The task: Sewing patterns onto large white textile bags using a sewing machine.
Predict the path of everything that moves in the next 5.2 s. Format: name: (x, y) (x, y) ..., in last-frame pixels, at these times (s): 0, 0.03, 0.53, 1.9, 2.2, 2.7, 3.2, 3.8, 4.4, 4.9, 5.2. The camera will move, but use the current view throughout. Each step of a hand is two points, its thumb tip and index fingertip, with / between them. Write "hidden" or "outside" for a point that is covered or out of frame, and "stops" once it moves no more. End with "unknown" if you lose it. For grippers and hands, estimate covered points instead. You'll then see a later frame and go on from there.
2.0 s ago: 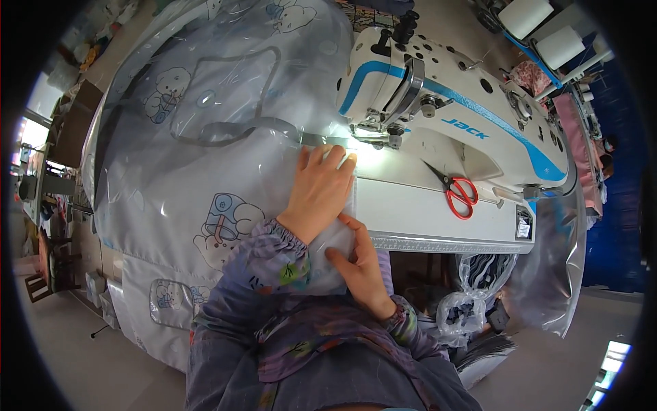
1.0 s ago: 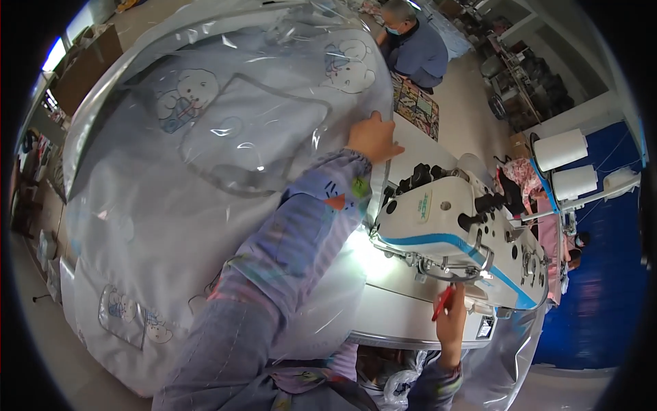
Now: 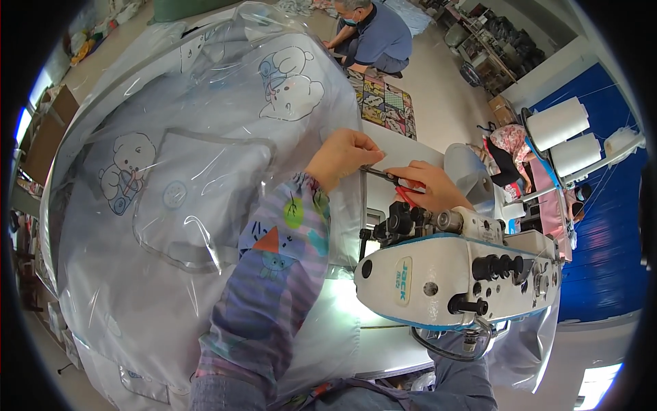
bear-print fabric cover with clear plastic: (200, 211) (200, 211) (198, 209) (212, 175) (203, 177) (214, 287) (204, 285) (205, 267) (207, 260) (206, 271) (201, 263)
red-handled scissors: (398, 184) (398, 184) (410, 188) hidden (431, 341) (445, 341) stops
left hand: (382, 157)/(376, 160) (381, 157)/(376, 159) (345, 167)/(347, 162) (339, 127)/(344, 127) (314, 183)/(322, 166) outside/(294, 410) (268, 406)/(282, 399) (220, 391)/(230, 369) (238, 385)/(243, 372) (243, 387)/(233, 370) (235, 377)/(227, 360)
right hand: (402, 196)/(388, 172) (402, 196)/(388, 172) (413, 204)/(403, 179) (429, 299)/(440, 273) (424, 346)/(433, 328) (354, 379)/(359, 356) (358, 361)/(359, 350) (335, 385)/(347, 379) (318, 388)/(320, 388) (328, 394)/(334, 376) (328, 394)/(330, 371)

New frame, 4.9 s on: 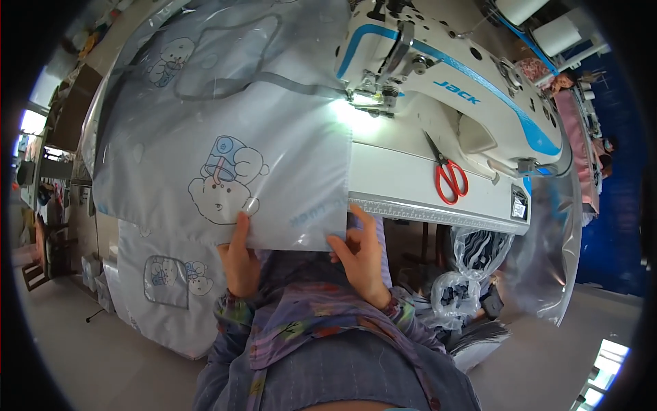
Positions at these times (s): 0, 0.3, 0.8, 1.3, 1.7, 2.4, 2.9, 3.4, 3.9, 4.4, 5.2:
bear-print fabric cover with clear plastic: (226, 113) (223, 111) (223, 110) (221, 119) (217, 121) (199, 118) (222, 113) (233, 108) (225, 96) (243, 78) (253, 59)
red-handled scissors: (446, 172) (446, 172) (446, 172) (426, 231) (382, 241) (295, 228) (412, 184) (451, 165) stops
left hand: (244, 223)/(238, 208) (239, 215)/(236, 205) (259, 221)/(264, 208) (338, 234)/(349, 235) (339, 237)/(350, 237) (345, 263)/(355, 262) (247, 223)/(242, 220) (301, 240)/(306, 227) (299, 229)/(316, 214) (296, 203)/(312, 196) (290, 195)/(309, 189)
right hand: (329, 239)/(335, 217) (330, 242)/(332, 212) (388, 214)/(388, 200) (417, 238)/(410, 206) (383, 259)/(374, 236) (289, 240)/(292, 223) (411, 187)/(412, 164) (343, 217)/(360, 183) (335, 222)/(336, 197) (332, 197)/(332, 175) (332, 198)/(331, 173)

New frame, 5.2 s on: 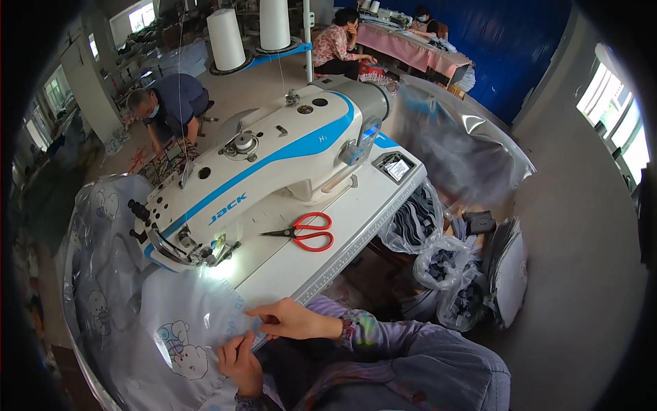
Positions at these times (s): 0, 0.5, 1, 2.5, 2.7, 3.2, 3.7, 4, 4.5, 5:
bear-print fabric cover with clear plastic: (139, 298) (137, 298) (136, 299) (136, 313) (133, 311) (126, 300) (122, 293) (120, 292) (146, 318) (172, 356)
left hand: (244, 349)/(248, 336) (243, 350)/(247, 335) (245, 350)/(248, 334) (246, 343)/(249, 325) (239, 334)/(242, 317) (220, 311)/(224, 295) (206, 292)/(211, 277) (184, 315)/(178, 287) outside (318, 337)/(315, 330)
right hand: (264, 329)/(248, 314) (262, 329)/(246, 313) (291, 261)/(280, 249) (240, 290)/(223, 273) (240, 290)/(223, 274) (240, 282)/(224, 278) (235, 275)/(221, 274) (242, 273)/(230, 270) (266, 399)/(251, 389) (315, 368)/(301, 362)

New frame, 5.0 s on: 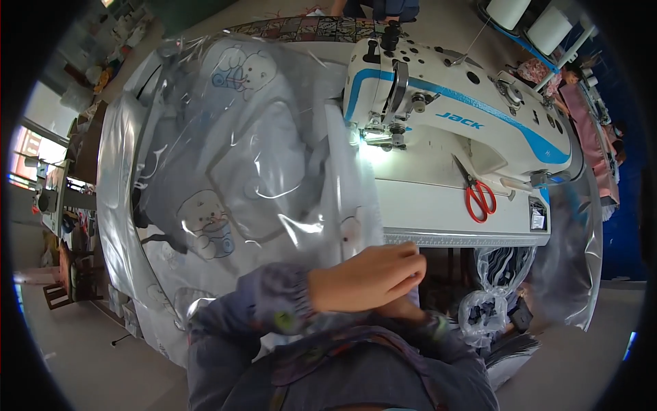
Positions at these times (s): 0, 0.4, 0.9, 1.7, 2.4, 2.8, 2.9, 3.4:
bear-print fabric cover with clear plastic: (241, 180) (232, 181) (241, 184) (236, 191) (255, 190) (221, 216) (221, 219) (227, 208)
left hand: (409, 284)/(412, 276) (349, 163)/(349, 147) (361, 173)/(364, 155) (257, 286)/(253, 278) (178, 193)/(173, 184) (131, 255)/(126, 250) (131, 261)/(127, 254) (131, 252)/(126, 245)
right hand: (349, 297)/(341, 282) (322, 314)/(317, 302) (334, 317)/(328, 305) (331, 295)/(324, 279) (371, 304)/(357, 276) (363, 176)/(360, 154) (361, 172)/(357, 153) (362, 169)/(360, 153)

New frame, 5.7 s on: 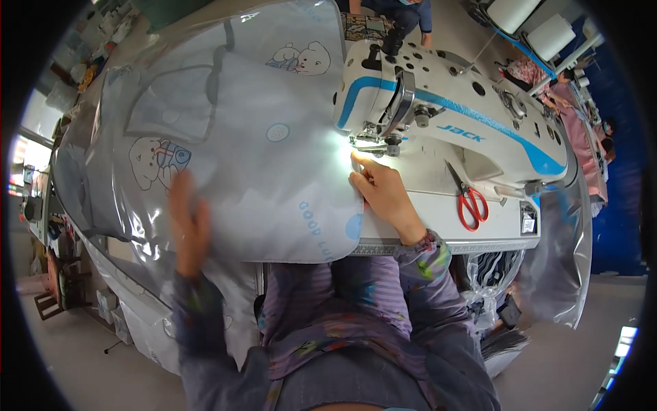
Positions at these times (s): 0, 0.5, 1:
bear-print fabric cover with clear plastic: (216, 144) (214, 140) (212, 122)
left hand: (205, 203)/(190, 177) (198, 251)/(209, 236) (201, 218)/(212, 202)

